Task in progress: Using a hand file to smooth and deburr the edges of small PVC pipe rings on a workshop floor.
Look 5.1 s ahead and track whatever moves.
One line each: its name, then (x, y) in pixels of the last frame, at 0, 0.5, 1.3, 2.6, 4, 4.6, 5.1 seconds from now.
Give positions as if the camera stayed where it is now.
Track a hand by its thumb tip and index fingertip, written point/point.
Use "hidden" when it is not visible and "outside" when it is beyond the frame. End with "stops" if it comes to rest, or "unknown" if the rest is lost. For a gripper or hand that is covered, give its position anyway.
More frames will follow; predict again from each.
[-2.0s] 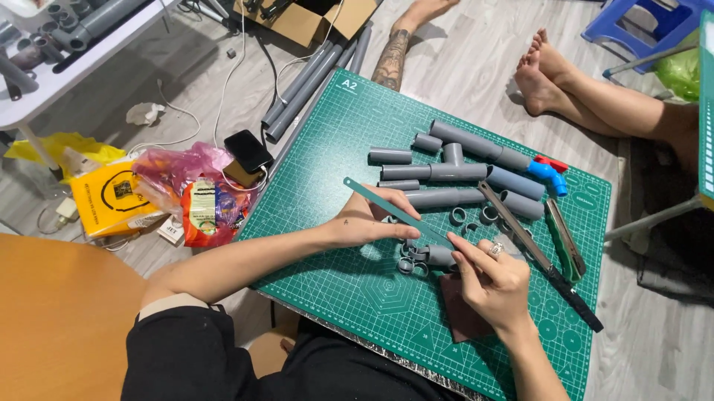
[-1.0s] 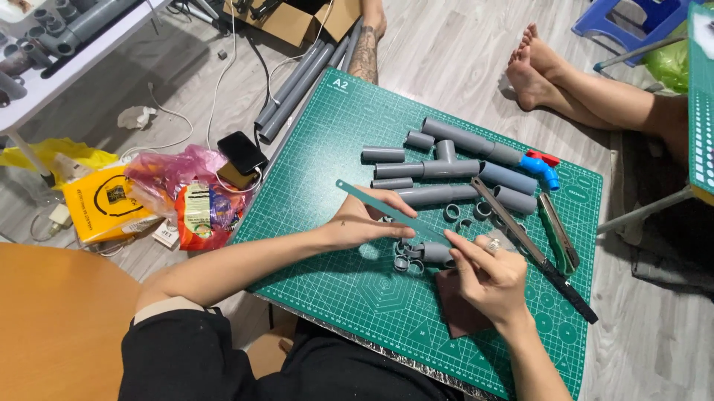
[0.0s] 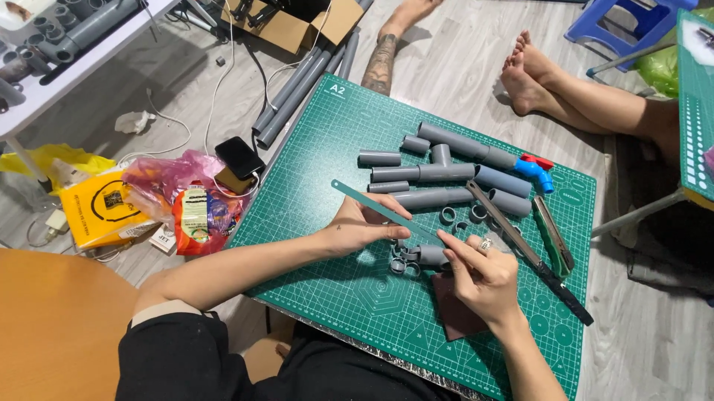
left hand: (411, 235)/(410, 219) (408, 217)/(407, 203) (412, 240)/(415, 221) (414, 251)/(420, 234) stops
right hand: (447, 247)/(436, 236) (453, 243)/(445, 229) (446, 248)/(436, 238) (445, 259)/(436, 240) (439, 261)/(429, 241) (439, 261)/(429, 239) (438, 254)/(427, 239)

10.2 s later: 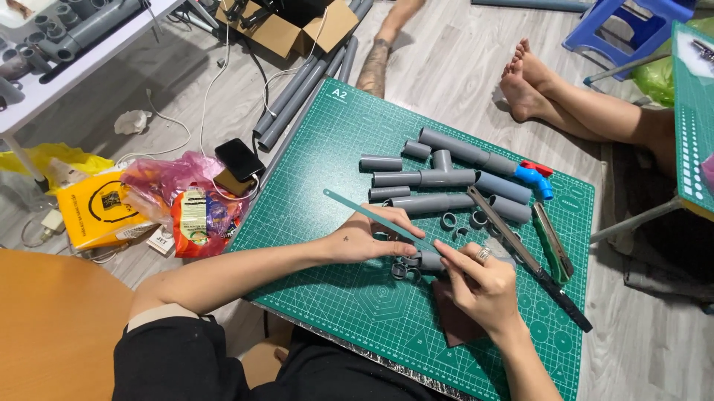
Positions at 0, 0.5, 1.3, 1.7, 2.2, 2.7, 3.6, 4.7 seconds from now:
teal hacksaw blade: (389, 225) (393, 220) (393, 222) (393, 222) (394, 221) (393, 220) (391, 229) (436, 200)
left hand: (411, 256)/(421, 239) (411, 251)/(421, 233) (411, 252)/(417, 236) (411, 252)/(417, 235) (411, 251)/(417, 235) (412, 251)/(417, 235) (414, 256)/(421, 242) (398, 214)/(398, 202)
right hand: (447, 264)/(435, 244) (448, 260)/(436, 240) (444, 261)/(435, 242) (445, 261)/(435, 240) (445, 261)/(435, 240) (445, 261)/(435, 240) (450, 264)/(439, 244) (485, 249)/(482, 231)

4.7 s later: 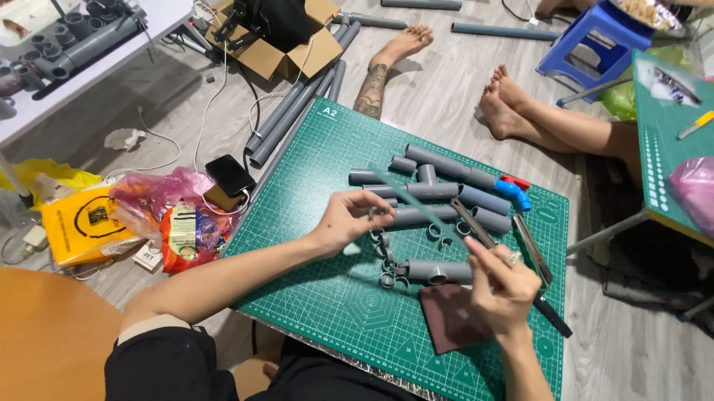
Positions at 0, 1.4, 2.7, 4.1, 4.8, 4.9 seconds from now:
teal hacksaw blade: (425, 211) (376, 241) (373, 242) stops
small grey PVC ring piece: (379, 238) (380, 250) (382, 252) (388, 250) stops
left hand: (389, 223)/(388, 212) (406, 269)/(406, 254) (406, 273)/(409, 259) (410, 267)/(411, 251) stops
right hand: (471, 256)/(468, 239) (434, 274)/(423, 254) (428, 276)/(419, 255) (430, 261)/(421, 250) stops

